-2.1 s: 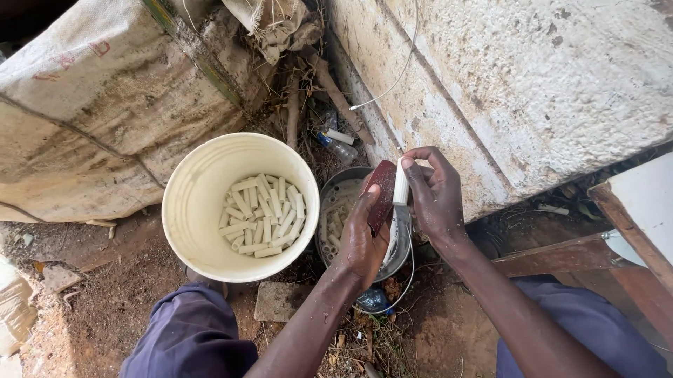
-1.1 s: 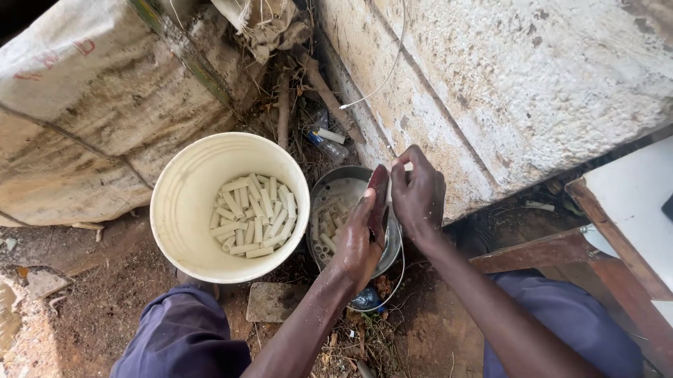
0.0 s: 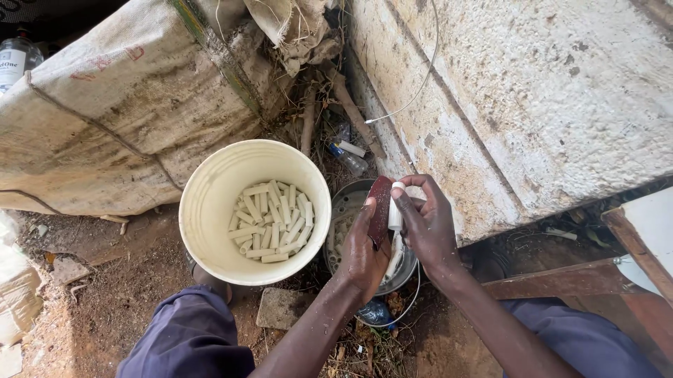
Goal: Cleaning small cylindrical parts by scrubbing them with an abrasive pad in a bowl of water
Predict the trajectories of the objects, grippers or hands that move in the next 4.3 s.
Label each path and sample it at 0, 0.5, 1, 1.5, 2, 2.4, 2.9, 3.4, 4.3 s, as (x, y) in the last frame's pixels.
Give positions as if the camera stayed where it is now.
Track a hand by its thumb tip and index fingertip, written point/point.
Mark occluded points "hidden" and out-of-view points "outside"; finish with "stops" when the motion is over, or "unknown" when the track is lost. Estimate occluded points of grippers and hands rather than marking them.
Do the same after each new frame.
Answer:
dark red abrasive pad: (379, 208) (400, 215) (387, 211) (400, 213) (408, 221) (385, 213) (407, 214) (421, 218) (391, 206)
small white tube: (396, 207) (425, 189) (408, 204) (415, 201) (429, 192) (431, 201) (425, 203) (434, 205) (407, 225)
left hand: (363, 211)/(375, 201) (386, 219)/(403, 218) (384, 219)/(396, 209) (392, 209)/(412, 203) (404, 238)/(408, 215) (371, 206)/(391, 210) (388, 211)/(403, 203) (420, 221)/(423, 226) (385, 204)/(394, 204)
right hand: (397, 189)/(397, 184) (408, 190)/(405, 198) (420, 192)/(412, 177) (410, 197)/(407, 189) (431, 178)/(428, 176) (440, 190)/(425, 179) (426, 191)/(429, 189) (432, 207)/(432, 205) (406, 200)/(413, 203)

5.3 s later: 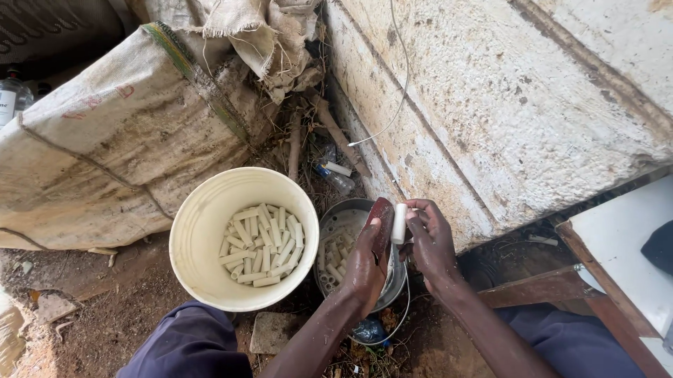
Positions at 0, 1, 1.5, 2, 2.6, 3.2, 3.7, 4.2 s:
dark red abrasive pad: (381, 224) (379, 218) (348, 208) hidden hidden (355, 240) (379, 228) (363, 280)
small white tube: (400, 224) (421, 203) (384, 229) hidden hidden (377, 242) (390, 217) (363, 235)
left hand: (374, 220)/(397, 219) (362, 218)/(376, 213) (338, 205)/(344, 207) (362, 266)/(359, 262) (361, 270)/(356, 270) (340, 227)/(354, 230) (382, 220)/(391, 244) (361, 271)/(369, 279)
right hand: (408, 215)/(407, 207) (426, 187)/(416, 183) (377, 236)/(381, 225) (366, 277)/(367, 277) (364, 264)/(367, 263) (388, 229)/(381, 227) (386, 215)/(385, 205) (367, 228)/(363, 215)

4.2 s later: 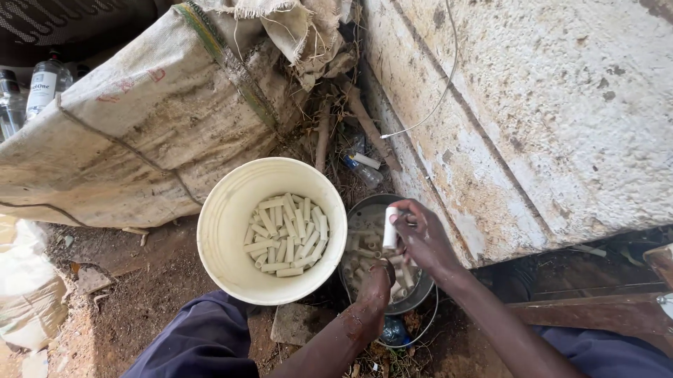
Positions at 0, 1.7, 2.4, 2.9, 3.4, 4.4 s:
dark red abrasive pad: (387, 273) (379, 196) (387, 181) (404, 190) (406, 193) (397, 181)
small white tube: (390, 228) (410, 207) (415, 204) (437, 185) stops
left hand: (385, 263)/(392, 272) (371, 194)/(370, 222) (380, 175)/(384, 180) (389, 186)/(390, 189) (394, 188)/(403, 192) (383, 172)/(391, 176)
right hand: (395, 220)/(391, 207) (406, 222)/(413, 205) (424, 204)/(420, 196) (424, 186)/(429, 175) (419, 194)/(417, 188) (448, 178)/(437, 175)

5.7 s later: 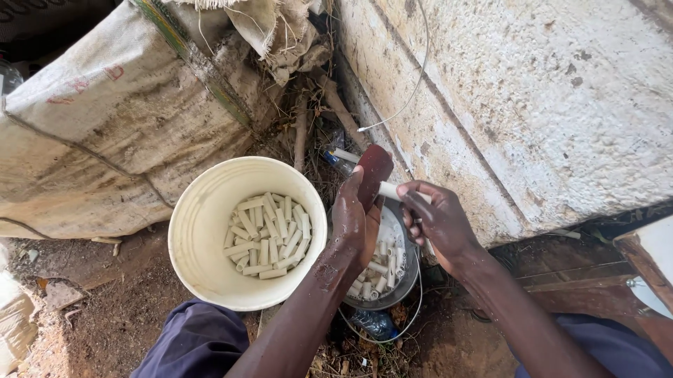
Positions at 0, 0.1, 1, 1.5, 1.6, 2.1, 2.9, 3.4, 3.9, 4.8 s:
small white tube: (404, 194) (400, 200) (415, 191) (385, 216) (402, 193) (401, 197) (394, 208) (418, 183) (405, 190) (406, 188)
left hand: (364, 169)/(373, 170) (359, 173)/(367, 175) (356, 177)/(367, 180) (358, 180)/(373, 185) (358, 173)/(374, 177) (355, 169)/(368, 169) (364, 178)/(375, 180) (353, 165)/(368, 169) stops
right hand: (406, 188)/(395, 194) (400, 194)/(390, 201) (414, 189)/(403, 187) (387, 212)/(393, 205) (394, 210)/(403, 200) (409, 187)/(397, 210) (395, 200)/(397, 200) (425, 170)/(413, 184) (393, 206)/(397, 195) (407, 189)/(397, 181)

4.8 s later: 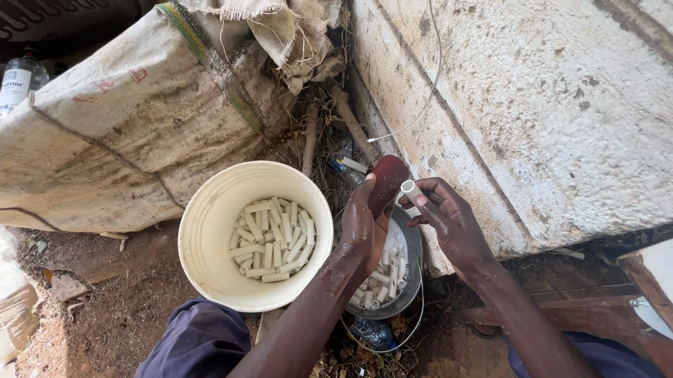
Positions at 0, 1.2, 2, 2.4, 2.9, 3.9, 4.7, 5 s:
dark red abrasive pad: (387, 183) (389, 195) (391, 197) (397, 198) (394, 182) (392, 185) stops
small white tube: (415, 196) (434, 187) (416, 201) (435, 189) (415, 209) (428, 200) (440, 194) (420, 201)
left hand: (373, 173)/(384, 175) (374, 183)/(383, 188) (383, 191)/(389, 193) (384, 194)/(392, 193) (381, 179)/(390, 178) stops
right hand: (417, 197)/(407, 189) (431, 187)/(428, 183) (409, 199)/(411, 196) (422, 193)/(424, 189) (421, 198)/(410, 203) (438, 180)/(416, 204) (430, 195)/(436, 197) (421, 195)/(412, 202)

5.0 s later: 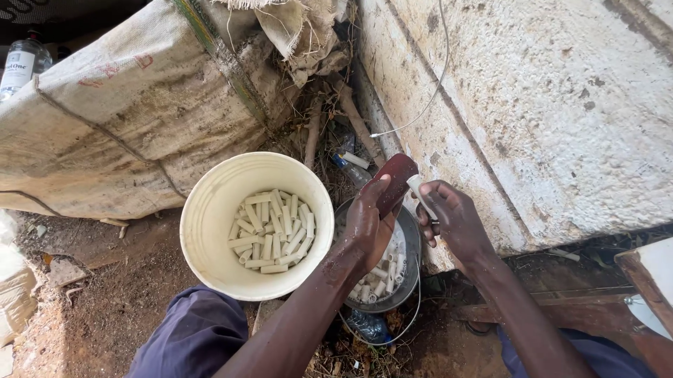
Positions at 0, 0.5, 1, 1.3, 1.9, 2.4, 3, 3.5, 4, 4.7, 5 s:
dark red abrasive pad: (394, 182) (392, 186) (396, 181) (398, 183) (392, 180) (394, 179) (393, 182) (387, 186) (392, 182) (396, 193) (393, 200)
small white tube: (423, 196) (412, 207) (425, 199) (419, 192) (433, 186) (429, 191) (432, 196) (438, 197) (421, 196) (430, 192) (415, 197)
left hand: (384, 177)/(390, 172) (371, 184)/(379, 183) (383, 178)/(392, 171) (371, 180)/(379, 177) (378, 175)/(388, 171) (387, 177)/(394, 168) (416, 193)/(412, 168) (387, 200)/(380, 206) (405, 191)/(402, 168) (393, 227)/(398, 211) (412, 239)/(428, 217)
right hand: (424, 190)/(414, 197) (405, 207)/(410, 205) (430, 188)/(420, 189) (419, 197)/(417, 194) (434, 193)/(436, 182) (425, 197)/(431, 180) (427, 206)/(419, 189) (431, 202)/(429, 182) (426, 204)/(420, 187) (414, 197)/(412, 189) (412, 201)/(409, 191)

